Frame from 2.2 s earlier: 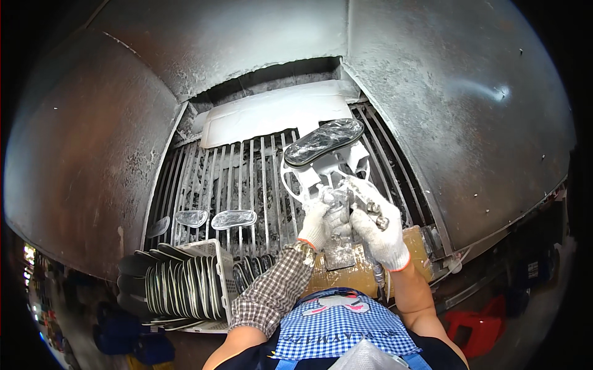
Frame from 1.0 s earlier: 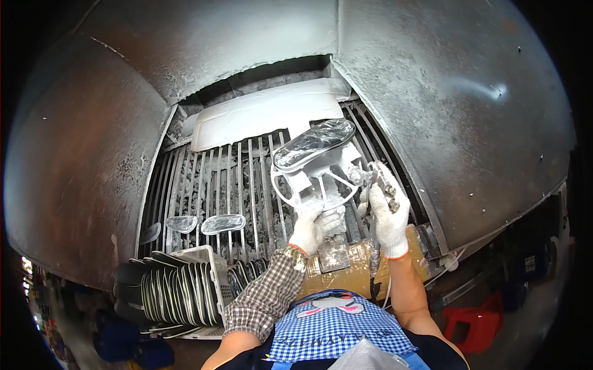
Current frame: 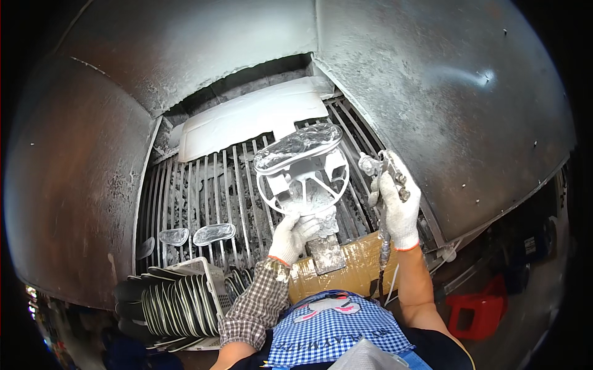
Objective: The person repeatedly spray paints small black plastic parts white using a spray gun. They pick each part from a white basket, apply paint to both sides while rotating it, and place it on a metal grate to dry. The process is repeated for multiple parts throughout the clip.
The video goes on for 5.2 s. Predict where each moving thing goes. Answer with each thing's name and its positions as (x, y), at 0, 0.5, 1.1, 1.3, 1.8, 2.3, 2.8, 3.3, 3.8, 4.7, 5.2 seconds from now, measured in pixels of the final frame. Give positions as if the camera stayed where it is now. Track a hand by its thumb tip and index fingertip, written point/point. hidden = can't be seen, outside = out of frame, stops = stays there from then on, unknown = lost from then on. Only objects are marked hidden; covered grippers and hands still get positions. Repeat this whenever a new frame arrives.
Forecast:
metal spray gun: (384, 172) (384, 178) (398, 188) (396, 196) (395, 199) (370, 200) (367, 186) (368, 174) (387, 168) (363, 188) (394, 188)
left hand: (295, 212)/(305, 208) (279, 215)/(288, 212) (260, 212)/(270, 209) (284, 218)/(291, 213) (278, 215)/(287, 206) (252, 208)/(266, 204) (235, 201)/(251, 195) (226, 188)/(242, 183) (224, 179)/(238, 177) (273, 211)/(288, 208) (261, 209)/(279, 203)
right hand: (382, 176)/(384, 155) (381, 185)/(381, 164) (400, 193)/(396, 171) (397, 203)/(395, 178) (397, 205)/(393, 181) (373, 210)/(368, 184) (369, 192)/(364, 172) (369, 176)/(365, 158) (388, 170)/(388, 151) (360, 197)/(360, 175) (394, 194)/(396, 172)

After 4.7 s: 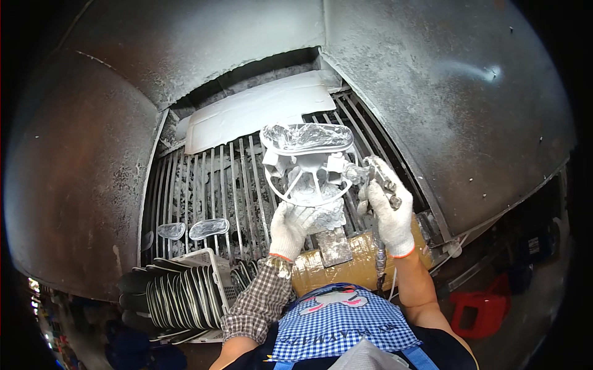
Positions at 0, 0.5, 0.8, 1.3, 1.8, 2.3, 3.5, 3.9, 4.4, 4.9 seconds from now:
metal spray gun: (372, 179) (403, 179) (398, 191) (394, 201) (391, 197) (367, 191) (398, 220) (397, 236) (396, 247) (388, 250)
film-covered black shoe sole: (307, 139) (310, 138) (311, 138) (309, 139) (306, 138) (304, 141) (307, 136) (306, 137) (311, 135) (233, 169)
left hand: (281, 202)/(296, 199) (268, 200)/(287, 194) (259, 199)/(276, 196) (275, 204)/(293, 199) (278, 204)/(296, 196) (257, 200)/(273, 196) (279, 205)/(293, 201) (313, 177)/(321, 172) (317, 132)/(322, 136) (231, 174)/(237, 163)
right hand: (370, 187)/(369, 165) (403, 185)/(405, 163) (398, 199)/(399, 175) (398, 207)/(396, 181) (393, 205)/(392, 177) (364, 201)/(359, 177) (394, 225)/(399, 208) (390, 246)/(397, 225) (386, 256)/(388, 244) (383, 257)/(385, 245)

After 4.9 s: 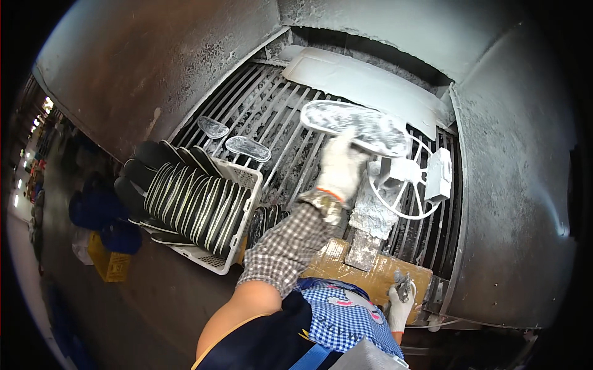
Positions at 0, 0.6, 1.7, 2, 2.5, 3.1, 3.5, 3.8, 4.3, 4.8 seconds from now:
metal spray gun: (402, 286) (400, 279) (395, 286) (395, 286) (394, 287) (399, 284) (376, 278) (379, 274) (382, 273) (379, 285)
film-covered black shoe sole: (356, 127) (320, 186) (311, 158) stops
film-covered black shoe sole: hidden hidden (300, 249) (300, 249) (299, 248) (361, 239) (375, 249) (380, 250) (384, 247) (398, 250)
left hand: (349, 129)/(357, 124) (318, 184)/(324, 183) (280, 201)/(289, 195) (271, 214)/(277, 209) (292, 229)/(301, 225) (340, 227)/(346, 222) (353, 242)/(361, 243) (358, 245)/(365, 244) (364, 245)/(372, 243) (384, 247)/(391, 233)
right hand: (394, 289)/(402, 280) (391, 284)/(396, 279) (386, 290)/(390, 284) (385, 291)/(389, 284) (384, 291)/(389, 280) (389, 291)/(408, 271) (369, 288)/(388, 257) (373, 285)/(392, 255) (374, 283)/(392, 252) (371, 294)/(383, 271)

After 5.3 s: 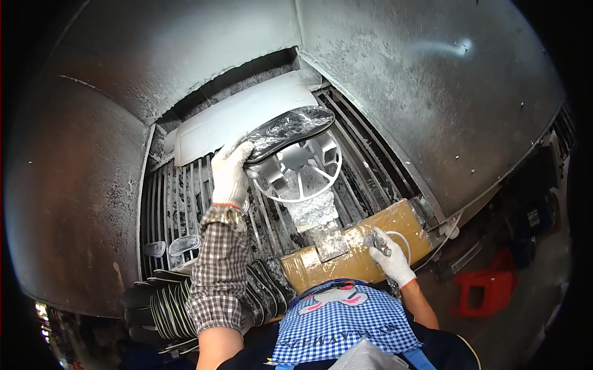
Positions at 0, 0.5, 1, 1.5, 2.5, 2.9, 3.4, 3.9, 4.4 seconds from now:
metal spray gun: (378, 242) (375, 244) (375, 243) (374, 226) (330, 175) (344, 168) (345, 166) (362, 156) (383, 152)
left hand: (247, 146)/(247, 134) (256, 139)/(259, 130) (252, 144)/(250, 140) (240, 159)/(233, 155) (295, 200)/(300, 191) (299, 199)/(304, 190) (297, 201)/(301, 193) (289, 203)/(294, 197) (279, 203)/(285, 196)
right hand: (372, 250)/(374, 229) (369, 251)/(372, 231) (370, 251)/(372, 230) (368, 233)/(370, 211) (324, 184)/(321, 157) (338, 177)/(338, 156) (341, 175)/(341, 153) (359, 159)/(358, 140) (380, 153)/(383, 133)

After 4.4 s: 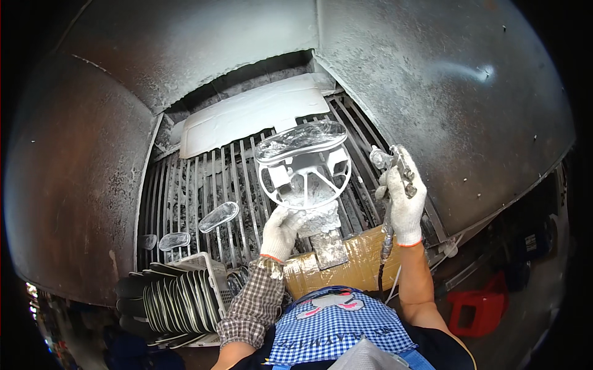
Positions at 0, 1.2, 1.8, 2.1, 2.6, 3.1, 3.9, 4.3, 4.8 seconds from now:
metal spray gun: (394, 167) (397, 191) (377, 193) (371, 183) (368, 172) (372, 163) (363, 178) (373, 178) (398, 178)
left hand: (283, 208)/(289, 201) (281, 210)/(289, 205) (256, 203)/(269, 195) (246, 196)/(257, 194) (231, 186)/(245, 184) (226, 171)/(239, 168) (292, 215)/(293, 207) (293, 210)/(299, 202) (279, 208)/(287, 203)
right hand: (391, 169)/(395, 149) (398, 196)/(395, 173) (379, 200)/(374, 176) (372, 189)/(368, 168) (369, 177)/(364, 157) (373, 166)/(370, 148) (360, 185)/(360, 161) (370, 184)/(370, 160) (397, 184)/(399, 162)

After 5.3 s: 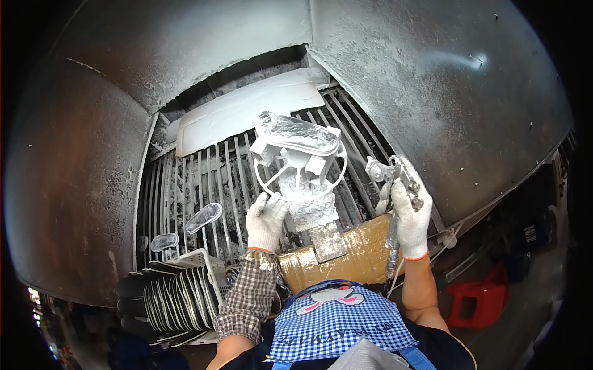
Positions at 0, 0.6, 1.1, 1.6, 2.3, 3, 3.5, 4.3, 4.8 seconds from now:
metal spray gun: (394, 178) (383, 185) (350, 184) (374, 162) (356, 186) (391, 225) (392, 237) (383, 236) (383, 242)
film-covered black shoe sole: (298, 134) (295, 135) (291, 137) (293, 137) (294, 135) (291, 135) (249, 145) (250, 222) (234, 217)
left hand: (260, 201)/(268, 195) (272, 206)/(279, 200) (276, 208)/(285, 198) (273, 206)/(283, 195) (270, 206)/(276, 199) (291, 135)/(299, 137) (250, 147)/(254, 139) (245, 220)/(250, 214) (236, 227)/(238, 226)
right hand: (394, 183)/(396, 160) (383, 195)/(381, 170) (349, 192)/(346, 168) (367, 170)/(373, 147) (353, 197)/(352, 167) (388, 231)/(392, 214) (388, 238)/(393, 223) (376, 248)/(380, 230) (375, 254)/(379, 235)

